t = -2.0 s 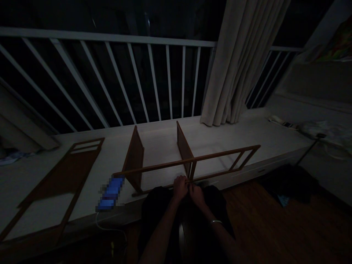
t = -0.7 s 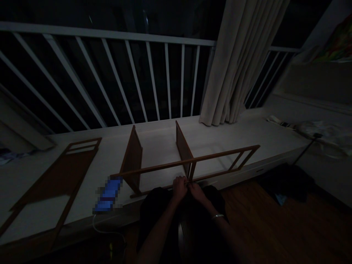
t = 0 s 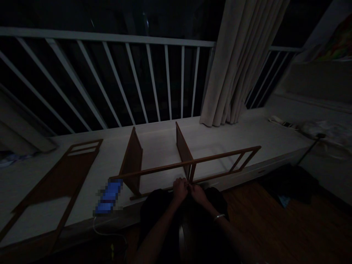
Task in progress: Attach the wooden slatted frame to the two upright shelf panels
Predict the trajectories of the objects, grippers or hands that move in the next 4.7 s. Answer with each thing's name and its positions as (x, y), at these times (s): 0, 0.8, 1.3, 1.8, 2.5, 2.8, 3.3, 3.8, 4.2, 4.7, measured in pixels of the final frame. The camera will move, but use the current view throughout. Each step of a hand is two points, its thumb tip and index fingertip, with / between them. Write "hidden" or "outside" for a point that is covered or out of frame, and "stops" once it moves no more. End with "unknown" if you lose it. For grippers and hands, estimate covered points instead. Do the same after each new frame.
small metal screw: hidden hidden hidden hidden (194, 214) (195, 205) (196, 208) (199, 199) (196, 201) (196, 174)
left hand: (185, 186)/(187, 185) (186, 187)/(186, 185) (185, 186)/(186, 185) (185, 186)/(186, 185) (187, 197)/(188, 195) (191, 212)/(193, 204) (196, 211)/(200, 209) (192, 200)/(193, 202) (195, 201)/(197, 203) (192, 168)/(199, 158)
right hand: (190, 185)/(190, 191) (190, 186)/(188, 192) (190, 187)/(188, 191) (190, 202)/(188, 211) (196, 215)/(193, 224) (198, 205)/(195, 213) (198, 207)/(201, 219) (201, 201)/(198, 204) (198, 204)/(195, 209) (202, 174)/(197, 175)

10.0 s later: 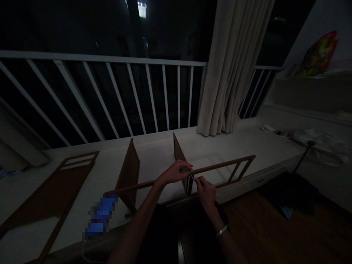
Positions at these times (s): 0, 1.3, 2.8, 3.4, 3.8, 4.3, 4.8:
right hand: (196, 180)/(196, 184) (194, 180)/(191, 179) (193, 179)/(190, 182) (192, 177)/(191, 182) (192, 177)/(190, 182) (206, 203)/(202, 210) (204, 213)/(201, 219)

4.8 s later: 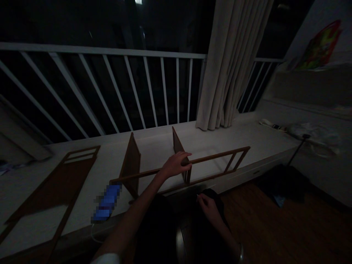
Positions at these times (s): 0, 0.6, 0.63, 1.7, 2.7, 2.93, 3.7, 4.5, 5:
left hand: (190, 165)/(192, 155) (184, 167)/(173, 166) (184, 168)/(173, 166) (183, 165)/(171, 168) stops
right hand: (200, 197)/(198, 203) (201, 193)/(197, 197) (200, 192)/(196, 196) (187, 187)/(186, 192) (184, 195)/(183, 195) (186, 191)/(184, 194) (187, 190)/(185, 193) stops

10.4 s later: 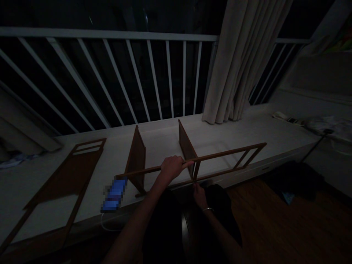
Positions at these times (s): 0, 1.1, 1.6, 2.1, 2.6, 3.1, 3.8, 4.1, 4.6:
right hand: (195, 186)/(192, 187) (196, 187)/(193, 187) (194, 185)/(192, 186) (195, 201)/(193, 204) (201, 210)/(200, 210) (196, 201)/(193, 200) (200, 170)/(197, 176) (199, 168)/(195, 173) (198, 168)/(195, 171)

